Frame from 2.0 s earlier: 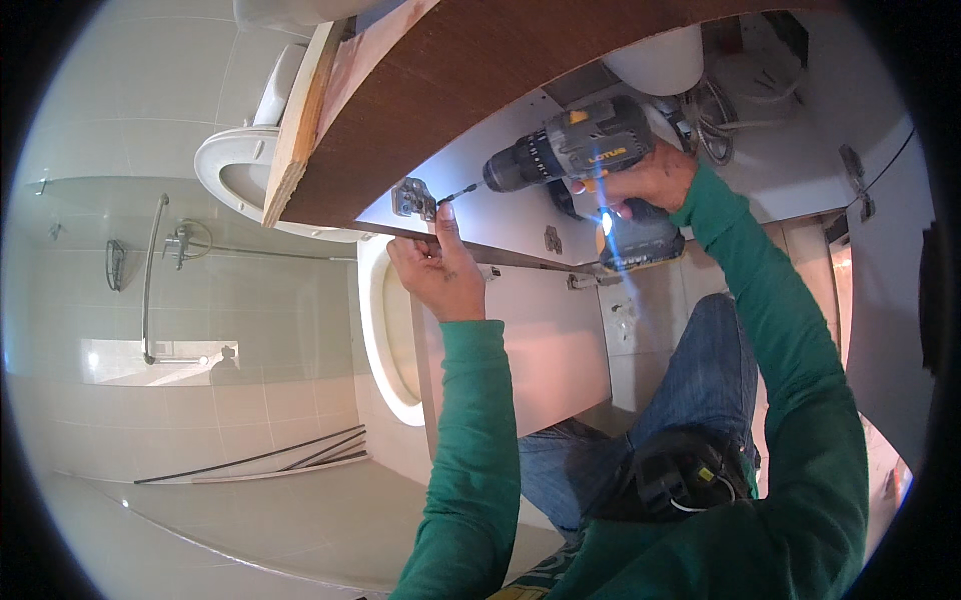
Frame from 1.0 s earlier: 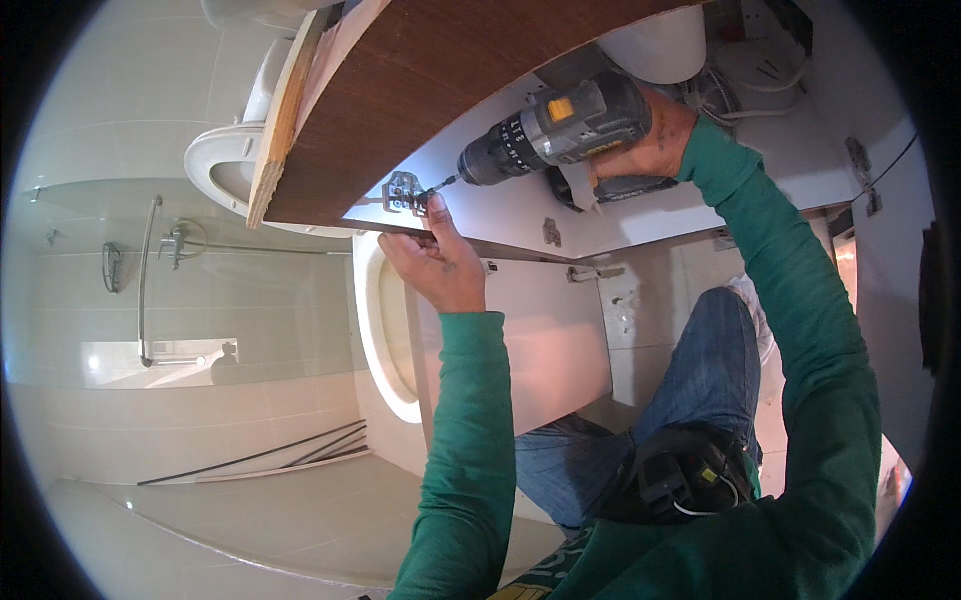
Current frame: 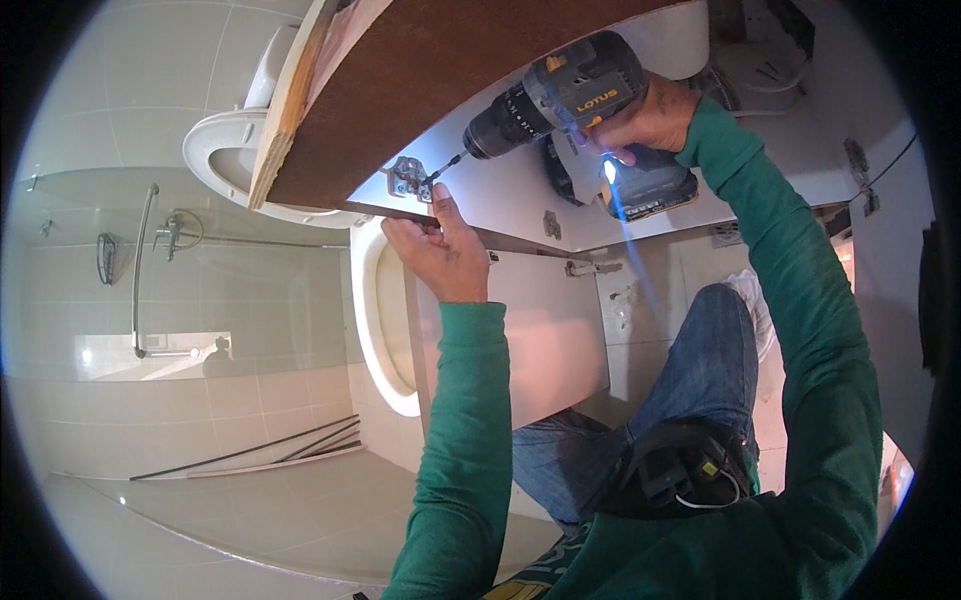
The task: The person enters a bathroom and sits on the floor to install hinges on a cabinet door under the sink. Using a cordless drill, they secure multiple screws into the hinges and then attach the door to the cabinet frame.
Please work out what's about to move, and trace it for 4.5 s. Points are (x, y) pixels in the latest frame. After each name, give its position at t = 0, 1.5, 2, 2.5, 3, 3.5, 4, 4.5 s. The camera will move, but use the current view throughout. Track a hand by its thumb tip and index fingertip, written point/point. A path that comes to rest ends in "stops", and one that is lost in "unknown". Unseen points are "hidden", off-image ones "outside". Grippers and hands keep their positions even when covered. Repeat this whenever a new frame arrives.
grey and yellow cordless drill: (583, 96) (596, 117) (576, 86) (589, 121) (609, 143) (591, 137) (580, 107) (583, 110)
left hand: (439, 189)/(427, 197) (440, 188)/(414, 188) (440, 187)/(409, 180) (440, 191)/(415, 188) (439, 193)/(408, 192) stops
right hand: (586, 147)/(554, 118) (600, 169)/(577, 151) (585, 144)/(568, 127) (589, 164)/(571, 141) (605, 196)/(582, 187) (595, 187)/(570, 163) (588, 150)/(565, 124) (582, 155)/(570, 166)

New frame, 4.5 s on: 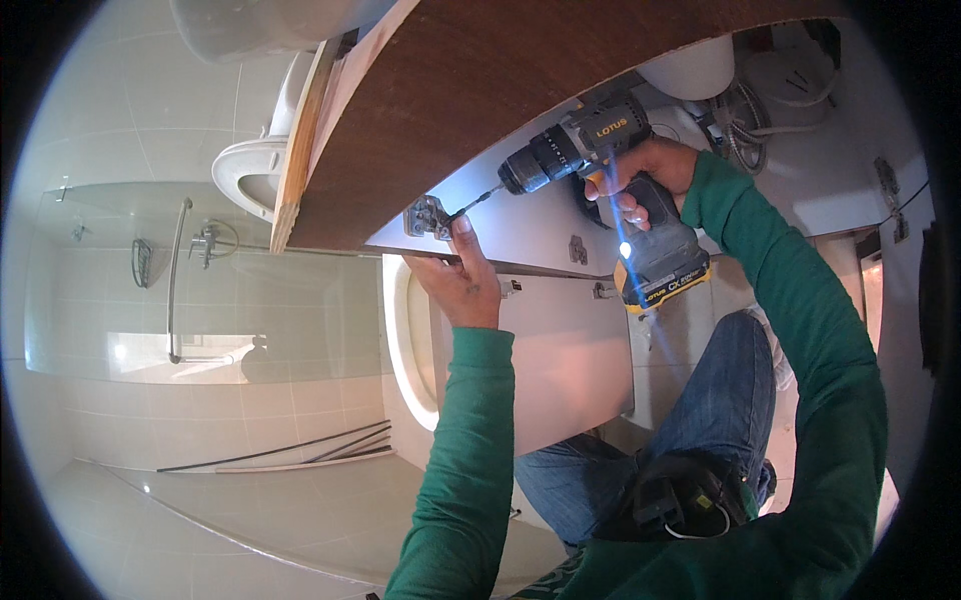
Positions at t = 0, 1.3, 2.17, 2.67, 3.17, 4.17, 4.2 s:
grey and yellow cordless drill: (604, 138) (605, 142) (602, 173) (640, 262) (585, 129) stops
left hand: (461, 222)/(430, 218) (462, 232)/(426, 219) (456, 235)/(425, 213) (452, 238)/(438, 219) (448, 239)/(445, 229) (445, 246)/(449, 260) (445, 246)/(449, 258)
right hand: (602, 188)/(591, 197) (611, 203)/(591, 176) (620, 215)/(607, 162) (647, 296)/(634, 253) (574, 179)/(570, 159) (563, 139)/(564, 133) (566, 141)/(568, 139)

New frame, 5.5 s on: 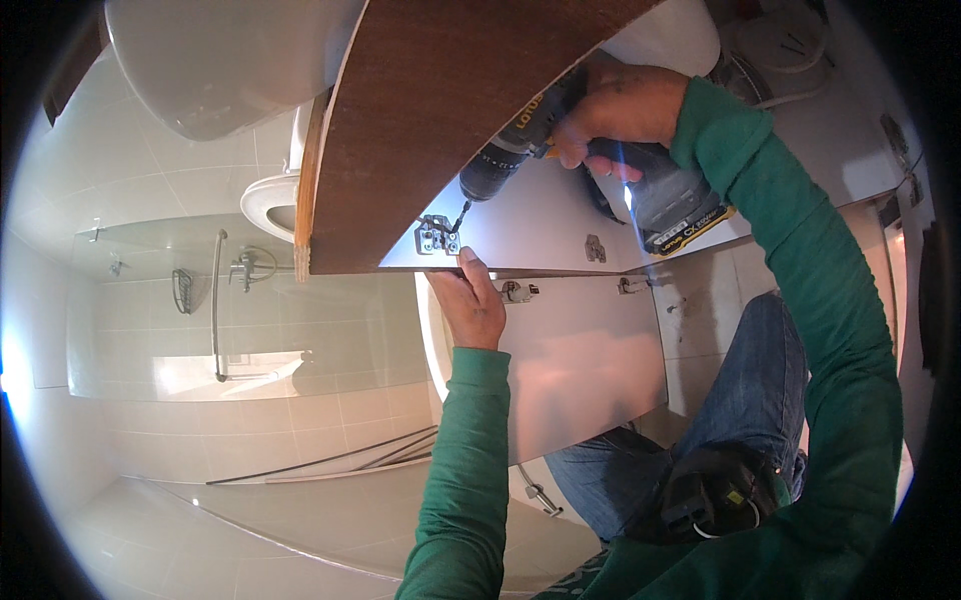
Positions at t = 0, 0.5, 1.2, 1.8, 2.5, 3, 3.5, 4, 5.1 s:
grey and yellow cordless drill: (541, 123) (543, 123) (539, 134) (547, 134) (558, 132) (561, 130) (554, 133) (553, 137) (573, 132)
left hand: (462, 252)/(466, 262) (462, 252)/(464, 256) (463, 250)/(463, 252) (465, 251)/(464, 258) (463, 247)/(464, 254) (469, 245)/(465, 250) (458, 255)/(442, 245) (463, 238)/(453, 227) (457, 234)/(445, 230)
right hand: (563, 156)/(569, 157) (570, 160)/(579, 164) (572, 161)/(564, 143) (583, 174)/(570, 154) (591, 181)/(581, 169) (595, 182)/(582, 169) (595, 174)/(584, 164) (599, 179)/(582, 161) (602, 185)/(587, 167)

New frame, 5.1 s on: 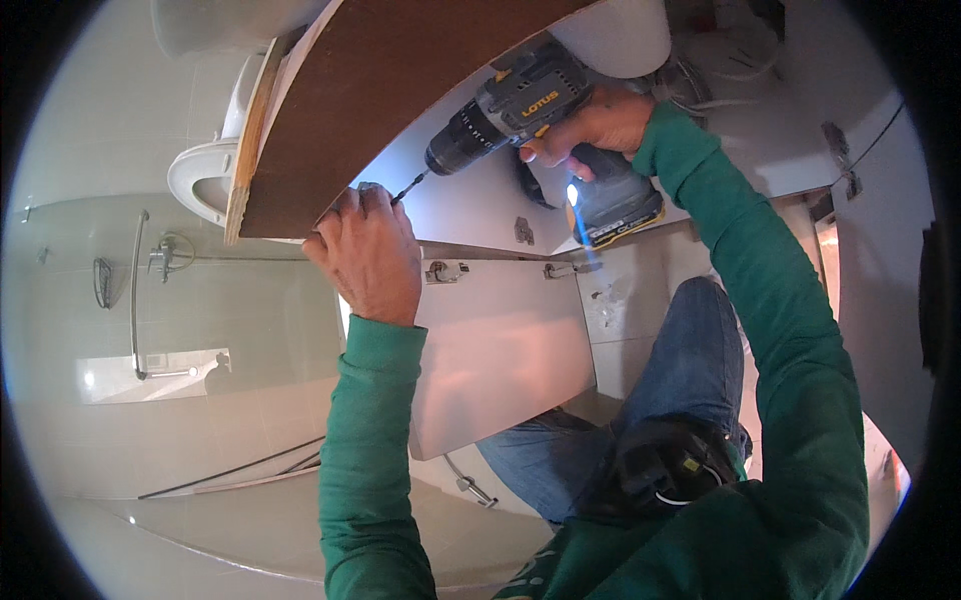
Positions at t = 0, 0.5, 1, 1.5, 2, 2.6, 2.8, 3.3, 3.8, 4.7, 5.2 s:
grey and yellow cordless drill: (536, 100) (536, 100) (580, 143) (792, 153) (776, 122) (764, 104) stops
left hand: (392, 207)/(381, 203) (392, 209)/(381, 202) (389, 209)/(379, 204) (393, 202)/(372, 200) (392, 211)/(388, 200) (388, 201)/(378, 198) (396, 197)/(381, 199) (402, 214)/(395, 200) (411, 204)/(396, 189) (402, 230)/(390, 225) (553, 431)/(563, 440)
right hand: (547, 162)/(531, 146) (549, 159)/(531, 146) (572, 194)/(552, 170) (762, 169)/(768, 146) (752, 123)/(772, 119) (740, 146)/(772, 128) (653, 230)/(672, 177) (433, 229)/(412, 186) (431, 206)/(410, 183) (408, 215)/(391, 187) (385, 206)/(388, 168)

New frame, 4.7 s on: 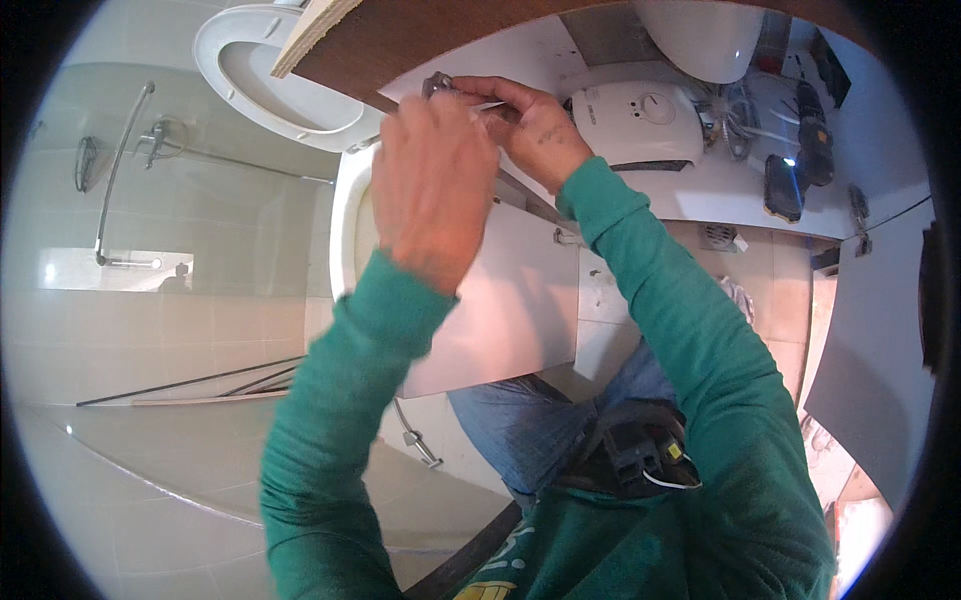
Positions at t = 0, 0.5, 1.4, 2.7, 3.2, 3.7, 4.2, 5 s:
grey and yellow cordless drill: (808, 150) (808, 150) (808, 150) (808, 150) (813, 157) (797, 222) (718, 136) (685, 134)
left hand: (466, 130)/(452, 122) (565, 388)/(572, 400) (583, 378)/(586, 391) (437, 126)/(410, 122) (451, 136)/(414, 105) (452, 140)/(417, 106) (458, 137)/(417, 111) (456, 136)/(412, 104)
right hand: (469, 122)/(456, 91) (444, 107)/(454, 74) (451, 108)/(455, 68) (777, 200)/(814, 197) (779, 165)/(786, 158) (729, 275)/(722, 239) (645, 201)/(624, 170) (631, 188)/(600, 177)

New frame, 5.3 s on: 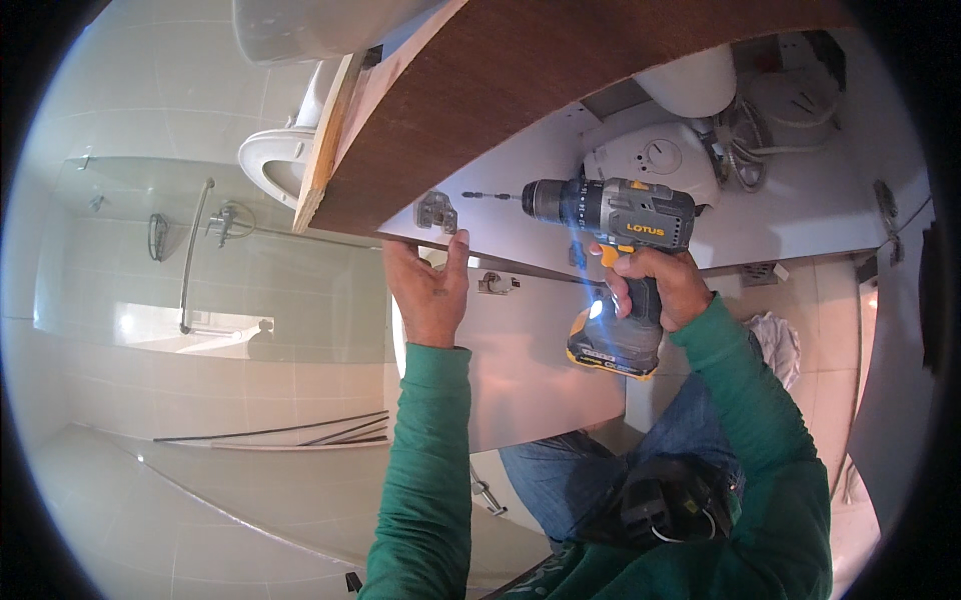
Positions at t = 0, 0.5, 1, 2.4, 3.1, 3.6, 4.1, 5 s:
grey and yellow cordless drill: (634, 220) (629, 228) (627, 233) (631, 249) (618, 249) (626, 242) (619, 247) (597, 244)
right hand: (624, 262)/(595, 248) (623, 273)/(597, 256) (620, 280)/(598, 263) (623, 292)/(601, 269) (616, 292)/(594, 270) (634, 280)/(608, 256) (637, 284)/(608, 258) (612, 284)/(587, 262)

